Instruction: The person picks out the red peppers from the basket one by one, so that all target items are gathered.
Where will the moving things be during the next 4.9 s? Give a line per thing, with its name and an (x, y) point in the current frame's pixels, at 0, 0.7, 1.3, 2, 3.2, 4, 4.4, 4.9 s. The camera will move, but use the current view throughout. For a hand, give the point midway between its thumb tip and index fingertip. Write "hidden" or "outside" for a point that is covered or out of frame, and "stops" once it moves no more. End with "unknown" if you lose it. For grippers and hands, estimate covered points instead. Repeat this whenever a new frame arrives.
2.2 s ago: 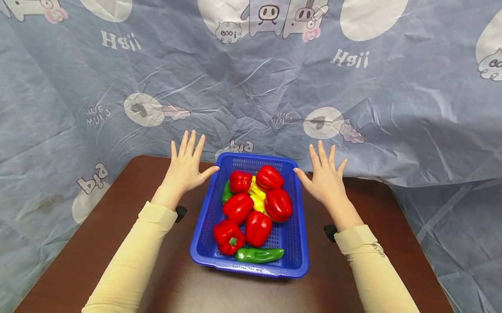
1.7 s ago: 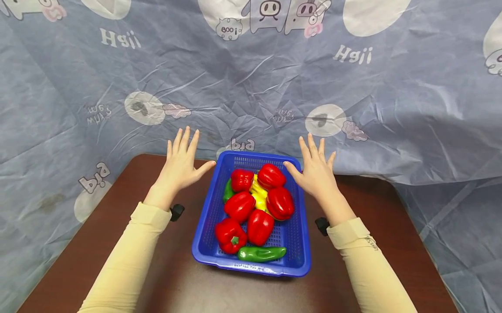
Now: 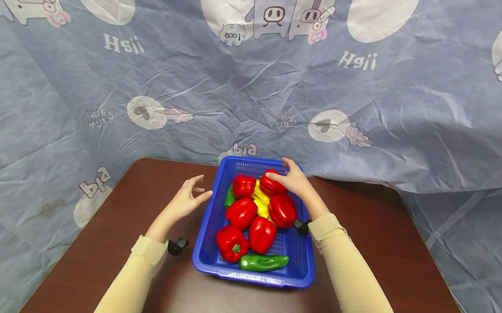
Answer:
red bell pepper: (272, 183) (271, 182) (271, 181) (275, 176) (320, 166) (335, 189) (335, 198) (333, 201)
left hand: (212, 184) (214, 194) (218, 197) (218, 198) stops
right hand: (282, 166) (279, 174) (278, 179) (282, 173) (329, 160) (346, 184) (345, 193) (342, 196)

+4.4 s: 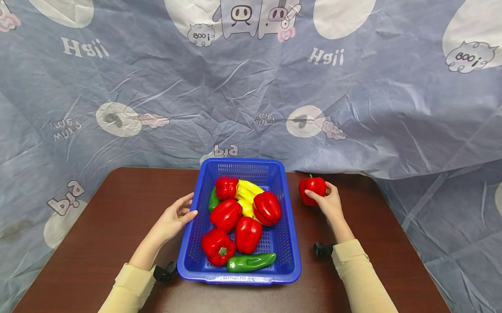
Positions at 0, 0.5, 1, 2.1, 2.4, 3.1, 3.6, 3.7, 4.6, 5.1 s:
right hand: (324, 186) (322, 189) (315, 190) (318, 177) (315, 165) (284, 165) (269, 178) (267, 179) (266, 196) (267, 200)

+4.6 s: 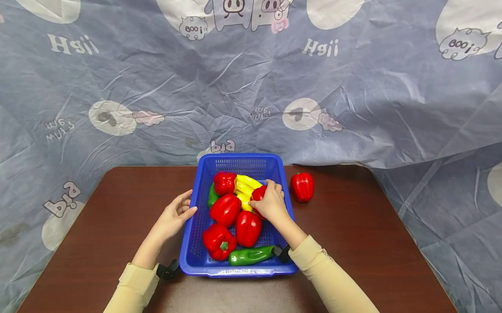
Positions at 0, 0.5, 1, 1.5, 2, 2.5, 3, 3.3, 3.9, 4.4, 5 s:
red bell pepper: (264, 199) (263, 200) (263, 198) (265, 185) (285, 170) (312, 167) (329, 170) (331, 174) (330, 183) (328, 186) (327, 187)
right hand: (264, 191) (265, 194) (264, 193) (270, 177) (294, 161) (324, 160) (342, 164) (343, 168) (343, 178) (340, 182) (339, 182)

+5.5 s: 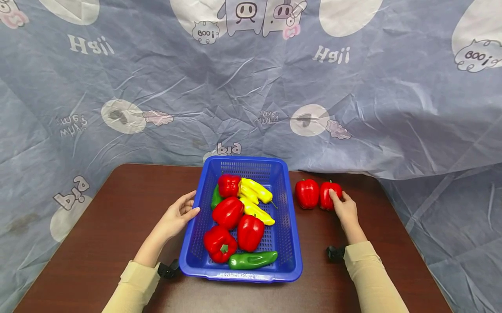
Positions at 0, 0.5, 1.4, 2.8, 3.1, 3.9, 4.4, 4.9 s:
right hand: (344, 191) (346, 190) (331, 162) (261, 186) (257, 190) (255, 207) (257, 214) (258, 215)

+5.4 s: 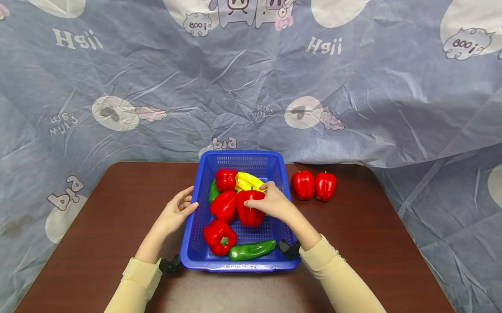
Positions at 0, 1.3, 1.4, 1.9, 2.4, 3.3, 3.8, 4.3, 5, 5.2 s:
red bell pepper: (251, 209) (310, 179) (314, 185) (320, 201) (318, 209) (315, 215) stops
right hand: (260, 196) (321, 176) (325, 178) (329, 193) (327, 201) (322, 204) (323, 204) (324, 190) (293, 164) (279, 161)

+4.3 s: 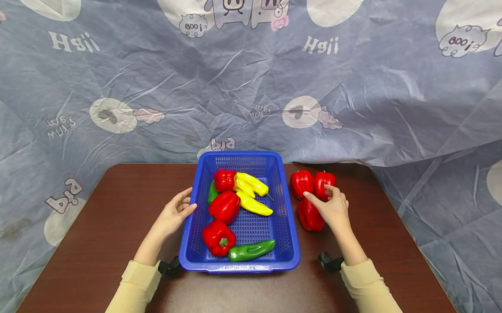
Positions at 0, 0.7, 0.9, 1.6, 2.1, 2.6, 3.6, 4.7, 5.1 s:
red bell pepper: (225, 180) (225, 180) (225, 180) (225, 180) (225, 180) (224, 180) (236, 171) (283, 161) (309, 173)
right hand: (322, 190) (290, 164) (276, 161) (243, 161) (229, 167) (230, 173) (248, 166) (299, 160) (324, 172)

